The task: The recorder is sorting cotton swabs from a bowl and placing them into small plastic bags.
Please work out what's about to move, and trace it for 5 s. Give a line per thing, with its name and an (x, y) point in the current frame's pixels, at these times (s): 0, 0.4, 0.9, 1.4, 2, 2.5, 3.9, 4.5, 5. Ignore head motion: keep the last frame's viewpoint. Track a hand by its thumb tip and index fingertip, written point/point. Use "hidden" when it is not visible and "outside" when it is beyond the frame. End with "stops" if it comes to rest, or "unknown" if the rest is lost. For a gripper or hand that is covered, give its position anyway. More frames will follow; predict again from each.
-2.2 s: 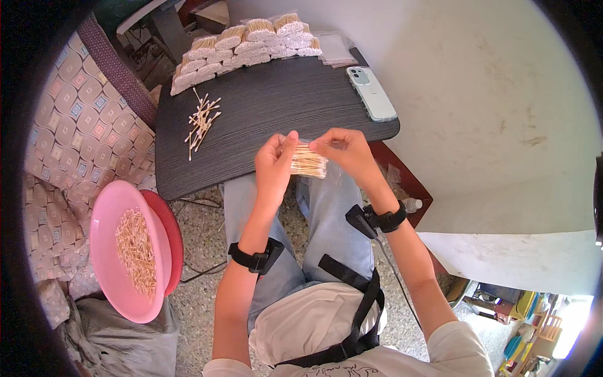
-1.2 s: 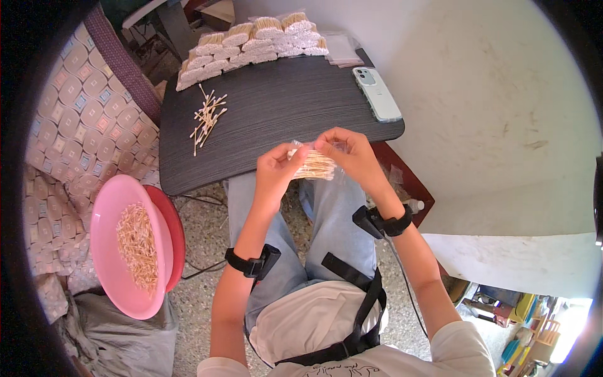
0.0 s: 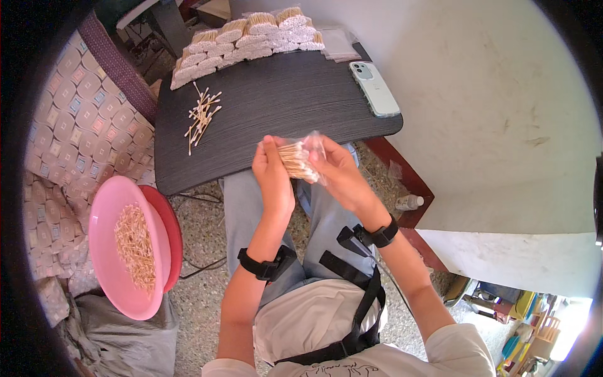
clear plastic bag of cotton swabs: (300, 159) (297, 160) (316, 165) (311, 170) (308, 168) (315, 156) (337, 104) stops
bunch of cotton swabs: (203, 113) (203, 113) (203, 113) (203, 113) (203, 113) hidden (209, 109) (260, 108) (252, 111)
left hand: (266, 137)/(285, 146) (264, 140)/(283, 149) (297, 150)/(298, 154) (282, 146)/(294, 149) (283, 139)/(287, 152) (290, 133)/(294, 124) (208, 121)/(206, 115) (256, 121)/(256, 107) (248, 114)/(247, 109)
right hand: (307, 158)/(300, 148) (305, 169)/(296, 151) (328, 139)/(324, 141) (324, 161)/(307, 149) (326, 153)/(321, 152) (327, 137)/(330, 135) (258, 115)/(254, 109) (267, 101)/(266, 88) (262, 122)/(255, 109)

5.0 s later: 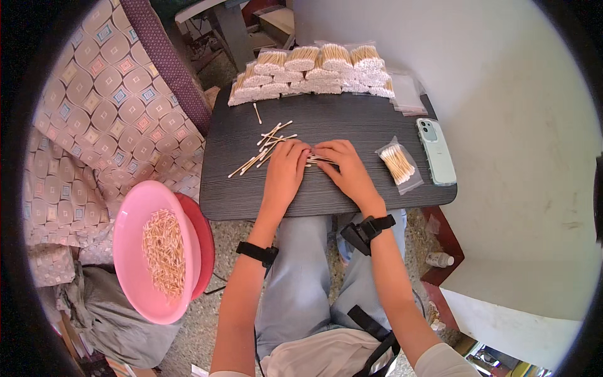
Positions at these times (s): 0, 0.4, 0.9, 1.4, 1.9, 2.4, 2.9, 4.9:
small group of cotton swabs: (250, 163) (250, 163) (250, 163) (250, 163) (250, 163) (250, 163) (259, 151) (305, 144)
left hand: (306, 154)/(305, 148) (313, 158)/(312, 149) (313, 157)/(311, 153) (308, 152)/(311, 143) (300, 159)/(304, 139) (325, 181)/(313, 147) (260, 153)/(257, 148) (298, 158)/(294, 140)
right hand: (319, 166)/(315, 151) (322, 158)/(319, 151) (325, 159)/(324, 154) (332, 153)/(324, 145) (331, 156)/(320, 131) (331, 160)/(321, 137) (331, 161)/(321, 141) (315, 149)/(318, 133)

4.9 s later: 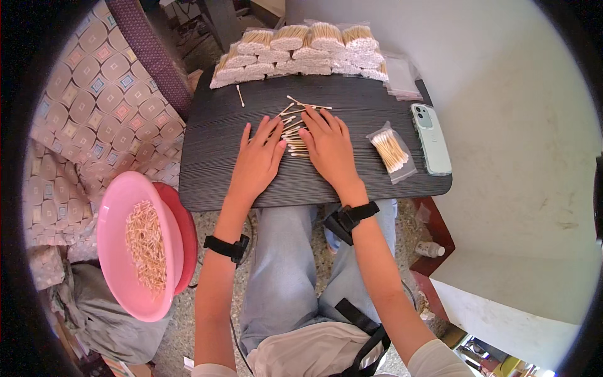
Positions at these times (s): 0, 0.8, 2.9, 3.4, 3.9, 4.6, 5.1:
bunch of cotton swabs: (296, 143) (303, 144) (300, 145) (300, 145) (300, 148) (303, 158) (300, 159)
small group of cotton swabs: (291, 127) (297, 126) (298, 134) stops
left hand: (283, 142)/(279, 123) (290, 146)/(278, 117) (282, 125)/(282, 107) (271, 118)/(284, 104) (301, 168)/(294, 136) (301, 180)/(297, 151) (291, 166)/(299, 153)
right hand: (302, 132)/(306, 116) (327, 124)/(331, 114) (316, 133)/(308, 119) (314, 122)/(308, 108) (308, 165)/(309, 135) (309, 177)/(308, 150) (313, 169)/(309, 156)

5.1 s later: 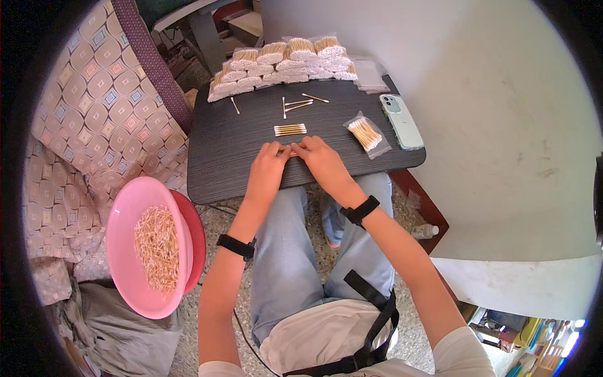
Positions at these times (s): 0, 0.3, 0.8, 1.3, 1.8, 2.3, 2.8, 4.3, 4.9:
clear plastic bag of cotton swabs: (366, 135) (366, 135) (366, 135) (366, 135) (366, 135) (368, 133) (368, 145) (363, 157) (369, 160)
bunch of cotton swabs: (292, 153) (297, 162) (307, 180) (333, 214) (383, 193) (383, 191) (381, 174) (384, 168) (383, 167)
left hand: (285, 160)/(290, 148) (285, 160)/(287, 150) (298, 182)/(293, 180) (331, 211)/(330, 202) (367, 177)/(367, 162) (373, 158)/(367, 150) (369, 168)/(364, 171) (376, 171)/(375, 157) (378, 160)/(377, 153)
right hand: (304, 159)/(299, 149) (300, 158)/(299, 154) (313, 185)/(311, 181) (339, 214)/(335, 220) (390, 201)/(384, 212) (391, 198)/(386, 210) (390, 180)/(382, 192) (392, 171)/(386, 183) (393, 168)/(388, 180)

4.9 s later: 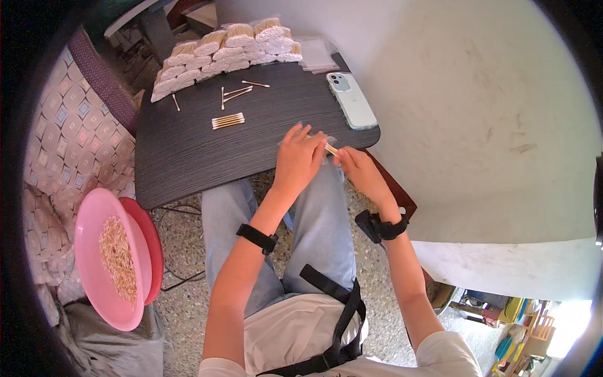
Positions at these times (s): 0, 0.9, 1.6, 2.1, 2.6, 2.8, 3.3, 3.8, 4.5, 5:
clear plastic bag of cotton swabs: (313, 144) (312, 145) (313, 145) (307, 142) (303, 142) (301, 142) (320, 151) (298, 176) (280, 188) (268, 193)
left hand: (325, 142)/(324, 135) (321, 143)/(319, 138) (326, 151)/(323, 140) (328, 150)/(322, 141) (326, 150)/(323, 140) (323, 147)/(320, 131) (311, 149)/(296, 126) (285, 156)/(287, 162) (270, 168)/(268, 157) (260, 169)/(257, 159)
right hand: (342, 151)/(339, 163) (329, 151)/(336, 146) (330, 144)/(331, 138) (336, 147)/(336, 145) (335, 149)/(336, 148) (334, 150)/(336, 150) (347, 140)/(345, 136) (318, 158)/(313, 147) (293, 163)/(288, 163) (277, 175)/(269, 166)

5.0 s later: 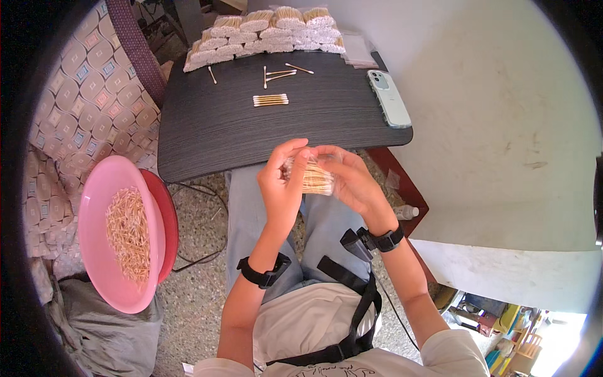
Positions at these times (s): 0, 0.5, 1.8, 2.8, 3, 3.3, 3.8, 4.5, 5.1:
clear plastic bag of cotton swabs: (315, 176) (328, 172) (322, 179) (320, 171) (324, 174) (320, 173) (319, 177) (323, 180) (334, 180)
left hand: (306, 152)/(303, 141) (311, 157)/(312, 154) (299, 152)/(310, 145) (290, 143)/(303, 136) (301, 148)/(306, 140) (313, 159)/(315, 158) (306, 156)/(307, 161) (314, 156)/(311, 151) (321, 165)/(326, 150)
right hand: (321, 160)/(311, 151) (338, 149)/(332, 149) (342, 154)/(313, 153) (346, 174)/(328, 144) (330, 170)/(325, 152) (334, 162)/(329, 158) (334, 170)/(330, 151) (333, 160)/(333, 158) (344, 154)/(339, 153)

